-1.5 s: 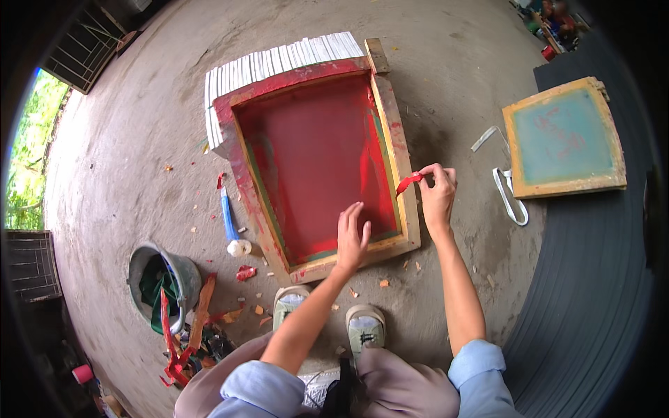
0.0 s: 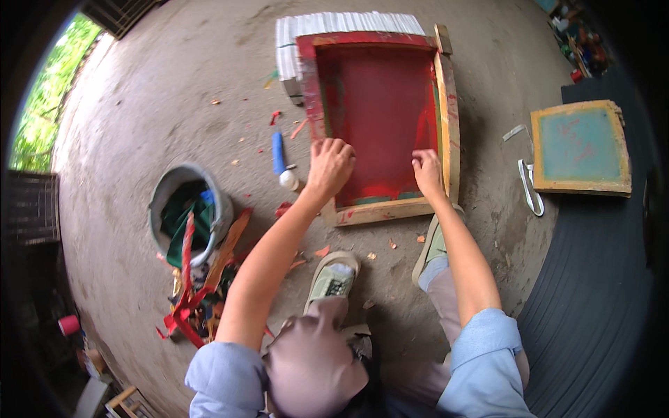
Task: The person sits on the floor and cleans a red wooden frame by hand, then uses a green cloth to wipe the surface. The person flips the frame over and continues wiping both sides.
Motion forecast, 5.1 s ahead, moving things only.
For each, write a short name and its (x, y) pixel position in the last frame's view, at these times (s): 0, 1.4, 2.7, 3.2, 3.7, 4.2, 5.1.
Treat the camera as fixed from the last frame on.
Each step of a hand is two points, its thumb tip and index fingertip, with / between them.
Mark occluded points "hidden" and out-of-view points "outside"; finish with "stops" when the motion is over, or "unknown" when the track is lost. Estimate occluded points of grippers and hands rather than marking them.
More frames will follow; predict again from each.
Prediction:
right hand: (413, 160)/(413, 152) (431, 117)/(434, 111) (436, 154)/(437, 152) (475, 174)/(476, 166) (427, 149)/(435, 148) (428, 150)/(434, 150) (419, 206)/(420, 198)

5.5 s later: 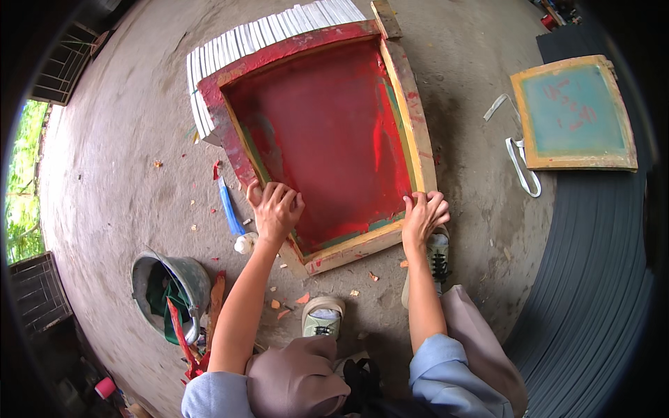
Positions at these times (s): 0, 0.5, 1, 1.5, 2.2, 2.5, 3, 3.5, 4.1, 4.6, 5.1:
left hand: (297, 194)/(293, 197) (297, 194)/(295, 197) (302, 196)/(298, 199) (394, 198)/(401, 185) (407, 196)/(412, 190) (406, 195)/(411, 191) (408, 201)/(415, 193) (403, 209)/(409, 203) (409, 205)/(409, 197) (406, 206)/(409, 198) (401, 199)/(408, 185)
right hand: (408, 199)/(415, 198) (410, 198)/(416, 194) (414, 200)/(426, 193) (420, 204)/(424, 197) (408, 205)/(421, 202) (410, 204)/(418, 203) (431, 210)/(436, 211) (438, 205)/(442, 206) (419, 213)/(424, 208) (410, 213)/(416, 208) (428, 203)/(434, 205)

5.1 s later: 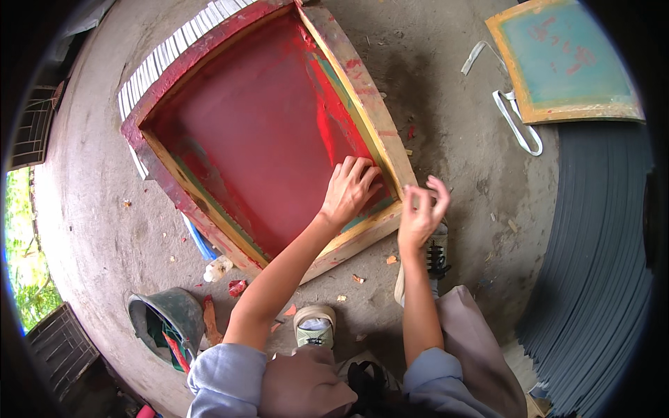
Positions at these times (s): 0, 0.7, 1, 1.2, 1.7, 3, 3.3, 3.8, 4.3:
left hand: (376, 188)/(380, 170) (372, 172)/(375, 163) (370, 180)/(372, 168) (373, 183)/(375, 169) (372, 180)/(376, 172) (369, 176)/(372, 169) (345, 188)/(342, 179) (262, 222)/(262, 212) (317, 232)/(330, 220)
right hand: (408, 188)/(414, 190) (397, 191)/(401, 185) (385, 189)/(390, 183) (388, 183)/(392, 179) (391, 179)/(391, 174) (387, 178)/(388, 172) (380, 181)/(379, 177) (402, 194)/(389, 187) (376, 219)/(377, 217)

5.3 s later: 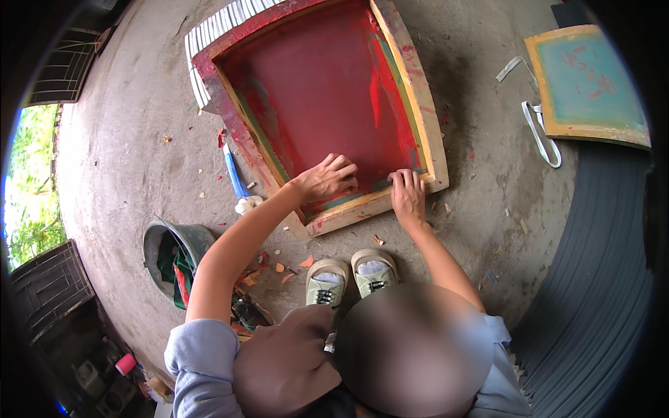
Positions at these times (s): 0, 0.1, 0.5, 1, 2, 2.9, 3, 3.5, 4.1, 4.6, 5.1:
short red tape strip: hidden hidden hidden hidden (355, 186) (351, 184) (353, 182) (338, 184) (444, 213) (437, 222) (437, 222)
left hand: (347, 189)/(353, 183) (347, 190)/(351, 183) (352, 188)/(352, 177) (344, 217)/(325, 174) (343, 217)/(325, 174) (344, 216)/(325, 173) (345, 216)/(327, 173) (345, 216)/(327, 173) (343, 211)/(328, 171) (334, 203)/(333, 182) (332, 202)/(334, 184)
right hand: (393, 184)/(392, 178) (390, 183)/(391, 177) (355, 185)/(363, 183) (358, 183)/(366, 190) (349, 187)/(357, 188) (343, 184)/(359, 186) (347, 183)/(358, 185) (341, 179)/(352, 187) (471, 209)/(466, 195) (388, 177)/(390, 170) (385, 167)/(387, 167)

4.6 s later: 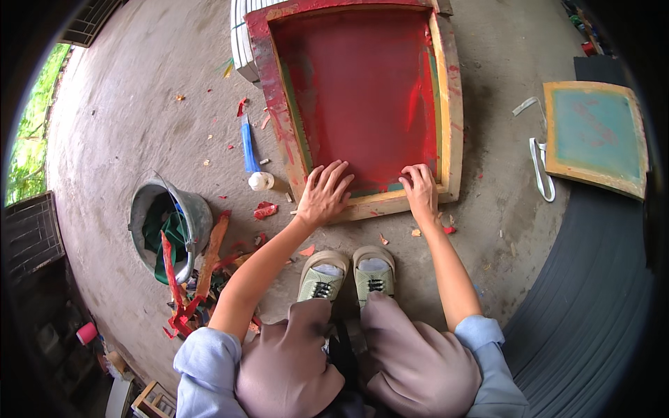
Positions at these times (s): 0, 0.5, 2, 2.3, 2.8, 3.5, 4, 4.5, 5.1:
red wooden screen-printing frame: (360, 99) (360, 99) (360, 99) (360, 99) (360, 99) (407, 43) (441, 135) (365, 113) (362, 120)
left hand: (347, 195)/(350, 174) (345, 194)/(352, 176) (374, 211)/(375, 203) (368, 203)/(366, 195) (283, 149)/(260, 132) (230, 53)/(251, 60) (236, 82)/(250, 73) (182, 109)/(213, 84) (174, 122)/(212, 98)
right hand: (402, 180)/(406, 173) (401, 170)/(403, 171) (411, 184)/(418, 182) (422, 179)/(428, 178) (448, 150)/(462, 145) (521, 97)/(526, 89) (578, 107)/(591, 101) (478, 135)/(509, 111) (485, 67)/(527, 56)

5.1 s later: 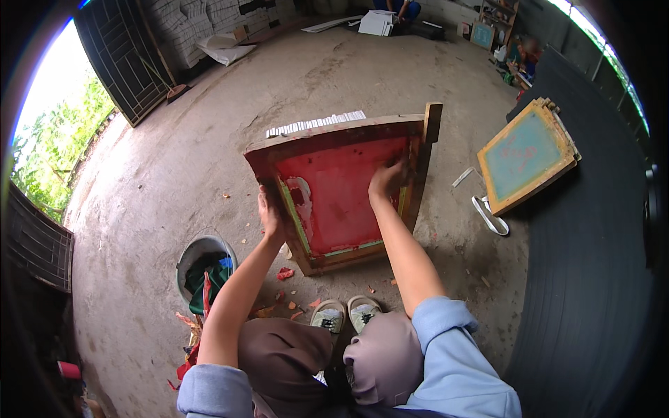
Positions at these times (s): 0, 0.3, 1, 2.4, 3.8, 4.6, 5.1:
red wooden screen-printing frame: (341, 196) (344, 199) (342, 197) (347, 174) (343, 179) (340, 149) (366, 207)
left hand: (259, 187)/(272, 185) (262, 190)/(274, 189) (257, 195)/(274, 192) (240, 197)/(261, 189) (250, 195)/(253, 183) (198, 114)/(229, 122) (276, 140)/(281, 154)
right hand: (391, 157)/(408, 142) (407, 163)/(412, 158) (406, 156)/(410, 156) (479, 192)/(468, 198) (455, 193)/(456, 173) (481, 77)/(474, 74) (440, 117)/(455, 117)

